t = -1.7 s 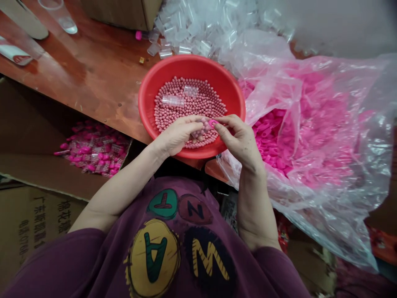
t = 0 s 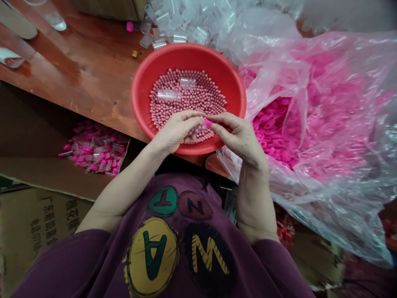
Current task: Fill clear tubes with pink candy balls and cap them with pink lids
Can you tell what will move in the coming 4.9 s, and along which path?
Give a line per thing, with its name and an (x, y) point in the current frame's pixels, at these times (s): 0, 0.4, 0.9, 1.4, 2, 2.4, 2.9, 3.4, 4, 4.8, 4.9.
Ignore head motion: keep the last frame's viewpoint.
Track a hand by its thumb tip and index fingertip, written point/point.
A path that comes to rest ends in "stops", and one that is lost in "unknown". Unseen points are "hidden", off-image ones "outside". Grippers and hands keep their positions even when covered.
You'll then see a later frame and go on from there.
clear plastic tube: (198, 129) (199, 126) (197, 116) (196, 116) (195, 118) (193, 121) (193, 117) (197, 121) (196, 121) hidden hidden
pink plastic lid: (208, 123) (207, 117) (204, 108) (201, 109) (199, 111) (198, 113) (199, 109) (205, 114) (202, 116) hidden hidden
left hand: (205, 118)/(207, 116) (205, 122)/(208, 116) (209, 121)/(207, 113) (209, 116)/(207, 115) (209, 114)/(205, 118) (208, 115)/(202, 120) (204, 109)/(200, 115) (208, 119)/(207, 120) (210, 118)/(203, 124) (60, 98)/(56, 90) (83, 94)/(82, 86)
right hand: (207, 124)/(205, 119) (207, 120)/(205, 114) (204, 109)/(202, 105) (205, 112)/(200, 108) (206, 117)/(197, 110) (204, 120)/(196, 113) (205, 118)/(208, 97) unknown

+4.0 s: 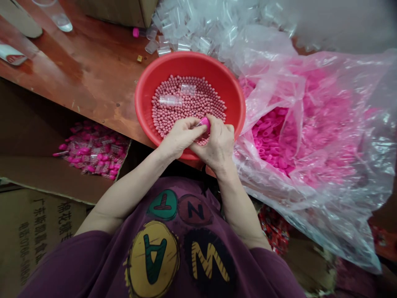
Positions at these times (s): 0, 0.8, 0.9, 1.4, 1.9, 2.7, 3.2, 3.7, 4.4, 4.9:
clear plastic tube: (165, 99) (165, 99) (165, 99) (178, 110) (168, 111) (158, 89) (177, 111) (193, 124) (193, 132) (191, 132)
clear plastic tube: (177, 101) (177, 101) (177, 101) (186, 111) (198, 125) (194, 117) (192, 111) (202, 120) (200, 129) (198, 127)
left hand: (213, 125)/(206, 129) (65, 98)/(61, 90) (89, 96)/(88, 88) (176, 113)/(178, 110) (170, 117)/(172, 109) (167, 94)/(161, 75) (184, 113)/(184, 100) (198, 119)/(204, 123) (197, 128)/(200, 130) (199, 127)/(198, 127)
right hand: (191, 137)/(202, 115) (185, 111)/(179, 101) (182, 105)/(175, 97) (188, 114)/(183, 110) (200, 129)/(197, 123) unknown

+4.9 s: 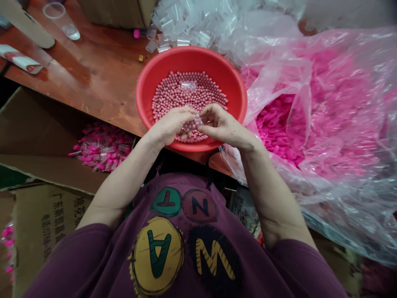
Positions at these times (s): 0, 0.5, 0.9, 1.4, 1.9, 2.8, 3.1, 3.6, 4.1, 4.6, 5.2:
clear plastic tube: (191, 124) (191, 125) (184, 126) (183, 124) (185, 124) (194, 117) (195, 115) (194, 119) (194, 116) (199, 123) (197, 127)
clear plastic tube: (199, 121) (198, 121) (193, 113) (190, 111) stops
pink plastic lid: hidden hidden hidden hidden hidden (198, 104) (199, 105) (198, 110) (198, 107) (208, 115) (207, 118)
left hand: (199, 118)/(198, 119) (198, 122)/(199, 123) (198, 123)/(200, 119) (197, 114)/(199, 111) (200, 113)/(200, 111) (205, 118)/(203, 112) (203, 118)/(202, 114) (204, 122)/(197, 124) (202, 120)/(201, 119) (210, 125)/(203, 127) (214, 127)/(201, 127)
right hand: (197, 129)/(200, 117) (196, 132)/(201, 125) (197, 120)/(202, 115) (274, 130)/(271, 127) (275, 124)/(279, 119) (202, 111)/(199, 109) (202, 114)/(200, 108) (202, 119)/(196, 117) (204, 116)/(197, 112) (208, 91)/(200, 90) (208, 91)/(205, 92)

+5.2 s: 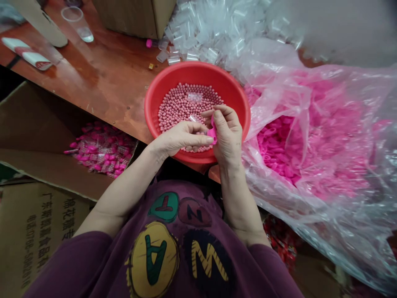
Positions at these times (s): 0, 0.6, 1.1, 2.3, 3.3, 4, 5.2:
clear plastic tube: (201, 139) (194, 141) (186, 129) (197, 119) (199, 123) (196, 124) (198, 129)
pink plastic lid: (212, 132) (212, 141) (196, 138) (213, 114) (203, 115) (202, 116) (203, 122)
left hand: (220, 143)/(206, 140) (214, 139)/(202, 141) (199, 102)/(195, 112) (199, 116)/(203, 111) (205, 119)/(208, 119) (208, 118)/(205, 121) (207, 138)/(204, 127)
right hand: (217, 109)/(212, 108) (218, 137)/(205, 123) (206, 136)/(200, 134) (210, 117)/(210, 109) (207, 114)/(205, 115) (207, 120)/(202, 120) (207, 125)/(202, 124)

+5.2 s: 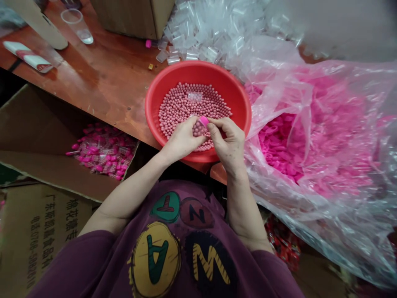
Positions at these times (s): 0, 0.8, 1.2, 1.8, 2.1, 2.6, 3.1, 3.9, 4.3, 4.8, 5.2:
clear plastic tube: (198, 128) (200, 129) (202, 129) (197, 129) (200, 130) (110, 119) hidden hidden hidden hidden hidden
clear plastic tube: hidden hidden hidden (195, 118) (195, 118) (195, 118) (194, 117) (174, 119) (180, 113) (165, 107) (154, 109)
pink plastic lid: (203, 121) (210, 124) (208, 124) (203, 123) (204, 125) (102, 109) hidden hidden hidden hidden hidden
left hand: (208, 137)/(205, 127) (214, 131)/(211, 127) (215, 132)/(210, 131) (207, 130)/(206, 130) (210, 130)/(207, 132) (112, 113)/(101, 107) unknown
right hand: (208, 124)/(203, 123) (217, 127)/(226, 108) (214, 130)/(208, 119) (197, 138)/(201, 119) (194, 138)/(202, 120) (194, 134)/(199, 116) (196, 117)/(197, 117) (175, 128)/(169, 118) (178, 111)/(177, 100) (199, 116)/(196, 111) (170, 126)/(168, 125)

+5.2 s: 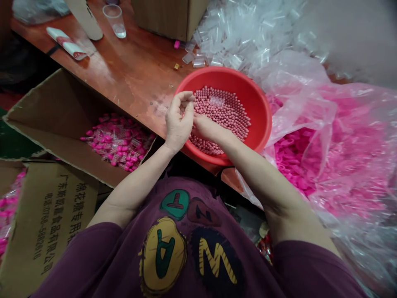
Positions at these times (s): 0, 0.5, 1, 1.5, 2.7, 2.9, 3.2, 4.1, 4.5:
clear plastic tube: (185, 108) (214, 111) (220, 128) (224, 136) (240, 137) (249, 145) (248, 142) (238, 134) (238, 133)
pink plastic lid: hidden hidden hidden hidden hidden hidden (295, 136) (239, 129) (240, 127)
left hand: (191, 99)/(192, 94) (214, 114)/(217, 109) (217, 132)/(225, 129) (223, 137)/(225, 134) (237, 133)/(231, 124) (245, 141)/(236, 132) (246, 139)/(239, 133) (239, 132)/(240, 132) (242, 132)/(241, 131)
right hand: (189, 126)/(187, 124) (208, 122)/(216, 107) (217, 137)/(218, 125) (214, 140)/(220, 135) (289, 137)/(296, 140) (282, 142)/(292, 141) (290, 138)/(292, 129) (245, 131)/(238, 125) (247, 129)/(239, 125)

